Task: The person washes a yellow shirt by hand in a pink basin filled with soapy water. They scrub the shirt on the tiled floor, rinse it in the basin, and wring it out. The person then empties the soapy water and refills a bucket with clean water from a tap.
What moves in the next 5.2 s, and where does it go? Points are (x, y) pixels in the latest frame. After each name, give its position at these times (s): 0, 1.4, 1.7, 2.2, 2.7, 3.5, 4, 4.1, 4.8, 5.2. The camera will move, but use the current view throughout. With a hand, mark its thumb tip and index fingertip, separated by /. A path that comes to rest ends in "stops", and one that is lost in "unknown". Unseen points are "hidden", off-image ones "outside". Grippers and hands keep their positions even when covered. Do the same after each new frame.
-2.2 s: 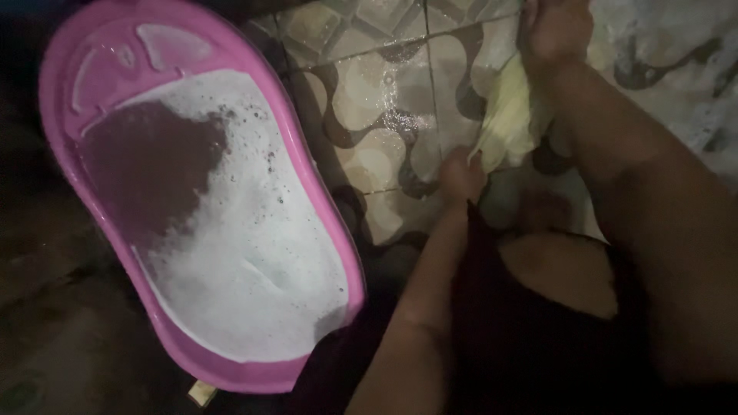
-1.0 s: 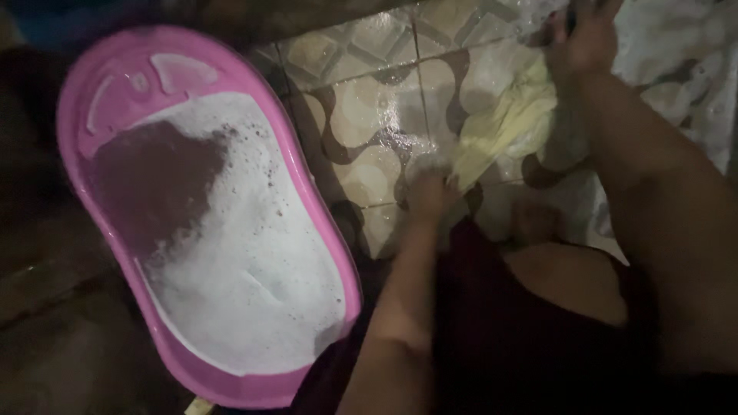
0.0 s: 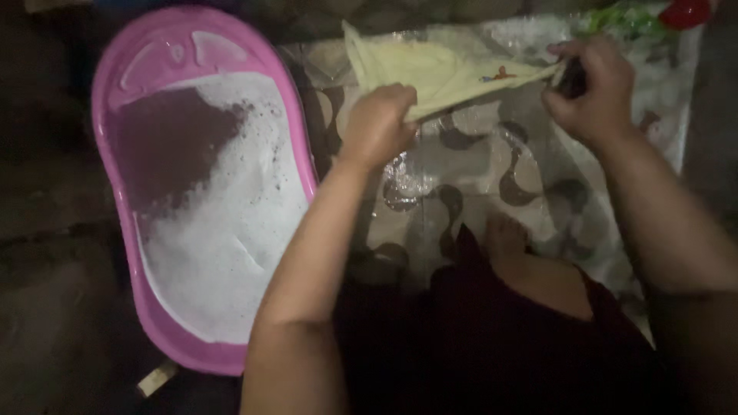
yellow shirt: (438, 71) (441, 73) (437, 72) (401, 35) (431, 41) (437, 128) (414, 135) (417, 136) (417, 137) (452, 113)
black scrub brush: (568, 77) (504, 119) (504, 119) (504, 119) (504, 119) (491, 138) (389, 116) (400, 125) (372, 106) (359, 130)
left hand: (411, 122)/(410, 107) (374, 113)/(375, 96) (359, 92)/(349, 94) (287, 69)/(289, 74) (316, 109)/(318, 96) (402, 117)/(382, 94) (371, 143)/(357, 133) (381, 159)/(366, 146) (388, 159)/(376, 149) (412, 170)/(390, 149)
right hand: (548, 85)/(556, 57) (455, 124)/(454, 121) (552, 35)/(546, 24) outside outside (508, 138)/(515, 106) (432, 123)/(413, 81) (444, 135)/(423, 99) (426, 94)/(415, 73) (403, 125)/(406, 110)

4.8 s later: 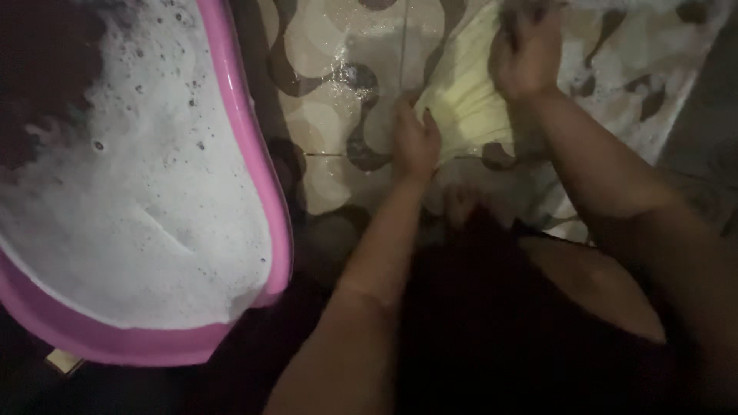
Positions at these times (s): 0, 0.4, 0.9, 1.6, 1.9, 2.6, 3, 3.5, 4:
yellow shirt: (475, 92) (535, 77) (545, 57) (546, 42) (543, 37) (543, 37) (542, 43) (507, 65) (495, 86)
black scrub brush: (511, 29) (469, 59) (508, 45) (492, 61) (465, 73) (464, 57) (464, 74) (478, 54) (496, 27)
left hand: (430, 108)/(415, 90) (449, 130)/(434, 96) (452, 130)/(428, 95) (455, 117)/(428, 85) (455, 116)/(426, 81) (453, 119)/(427, 87) (458, 116)/(431, 83) (443, 127)/(415, 95) (449, 127)/(420, 94)
right hand: (505, 41)/(507, 7) (472, 71)/(476, 53) (490, 52)/(496, 35) (478, 78)/(482, 63) (470, 70)/(475, 50) (471, 61)/(478, 48) (478, 62)/(479, 46) outside (496, 24)/(515, 15)

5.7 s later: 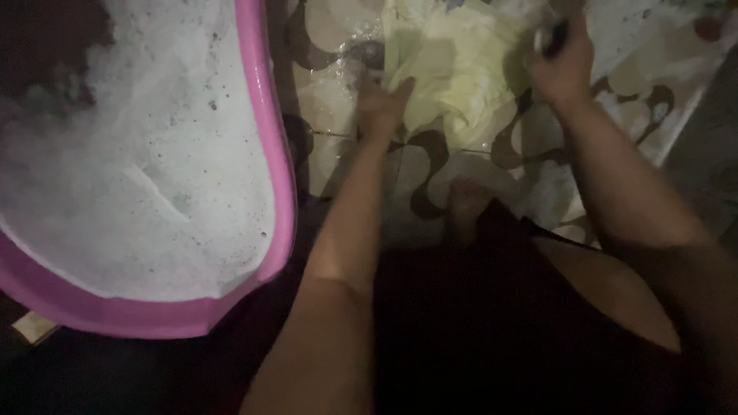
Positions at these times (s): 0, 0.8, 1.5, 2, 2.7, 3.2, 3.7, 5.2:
yellow shirt: (458, 69) (457, 38) (462, 90) (485, 103) (466, 96) (479, 89) (464, 106) (484, 114)
black scrub brush: (553, 38) (563, 65) (483, 83) (557, 61) (539, 54) (513, 72) (490, 89) (418, 106)
left hand: (410, 83)/(382, 79) (353, 38)/(359, 16) (438, 113)/(417, 90) (445, 108)/(430, 96) (437, 114)/(426, 118) (424, 123)/(421, 115) (418, 133)/(417, 120) (404, 135)/(404, 132)
right hand: (525, 50)/(550, 26) (566, 30)/outside (482, 95)/(500, 52) (540, 66)/(556, 38) (537, 63)/(546, 38) (510, 67)/(516, 56) (480, 94)/(485, 83) (483, 63)/(482, 58)

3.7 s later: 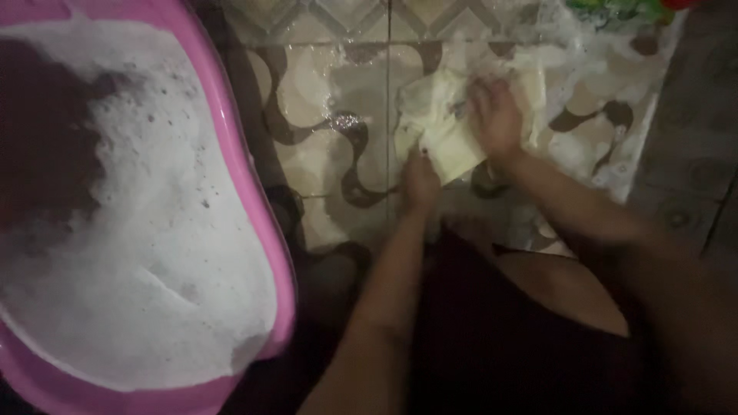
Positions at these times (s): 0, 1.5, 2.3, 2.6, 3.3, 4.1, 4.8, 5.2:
yellow shirt: (461, 118) (484, 119) (468, 120) (496, 87) (482, 119) (430, 84) (235, 64) (195, 90)
black scrub brush: (482, 95) (413, 132) (468, 111) (436, 113) (567, 53) (525, 88) (305, 11) (226, 111)
left hand: (424, 154)/(421, 141) (411, 159)/(412, 155) (413, 163)/(413, 161) (414, 147)/(414, 145) (431, 146)/(414, 134) (400, 127)/(382, 91) (149, 46)/(140, 24) (247, 160)/(229, 155)
right hand: (472, 103)/(476, 90) (465, 74)/(465, 68) (474, 97)/(474, 86) (463, 87)/(464, 77) (538, 62)/(575, 34) (502, 101)/(526, 76) (288, 54)/outside (246, 129)/(233, 110)

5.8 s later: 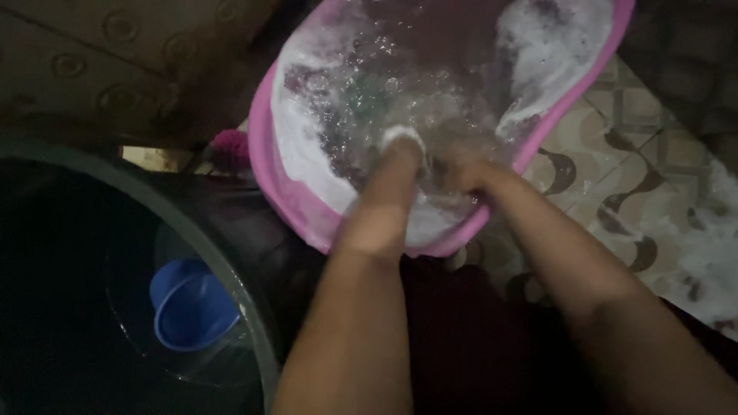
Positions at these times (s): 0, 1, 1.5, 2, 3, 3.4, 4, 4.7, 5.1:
yellow shirt: (427, 133) (435, 139) (435, 96) (422, 171) (466, 130) (694, 169) outside outside (725, 234)
black scrub brush: hidden (468, 113) (438, 145) (464, 120) (533, 57) outside outside (715, 241) (728, 238)
left hand: (428, 153)/(419, 144) (409, 117)/(408, 101) (407, 127)/(412, 105) (364, 155)/(367, 145) (424, 67)/(440, 47) (615, 169)/(621, 148) (736, 190)/outside (693, 276)/(678, 205) (684, 299)/(658, 221)
right hand: (455, 172)/(452, 148) (470, 112)/(486, 91) (445, 149)/(445, 135) (468, 127)/(473, 118) (508, 73)/(517, 67) outside outside outside outside

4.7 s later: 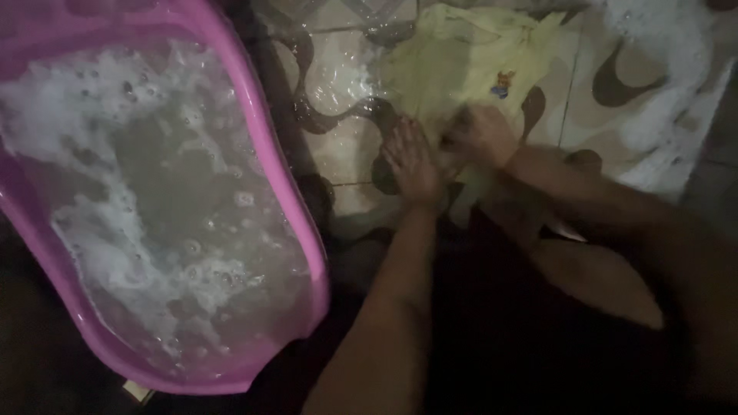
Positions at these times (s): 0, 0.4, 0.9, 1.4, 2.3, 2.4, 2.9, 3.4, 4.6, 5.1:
yellow shirt: (475, 75) (475, 107) (467, 116) (474, 103) (463, 128) (470, 118) (468, 130) (513, 134) (491, 163) (476, 168)
black scrub brush: (459, 124) (496, 101) (488, 117) (477, 137) (535, 79) (445, 169) (551, 82) (562, 114) hidden (538, 138)
left hand: (465, 160)/(412, 119) (473, 180)/(414, 136) (466, 188)/(406, 139) (464, 185)/(402, 135) (461, 199)/(403, 153) (460, 196)/(401, 150) (460, 198)/(396, 157) (457, 170)/(448, 164) (420, 197)/(419, 191) (426, 186)/(418, 173)
right hand: (482, 92)/(491, 72) (530, 66)/(532, 69) (516, 96)/(520, 87) (474, 147)/(465, 126) (491, 120)/(495, 103) (479, 136)/(483, 123) (519, 117)/(517, 107) (550, 115)/(566, 96) (508, 113)/(506, 105) (520, 147)/(554, 114)

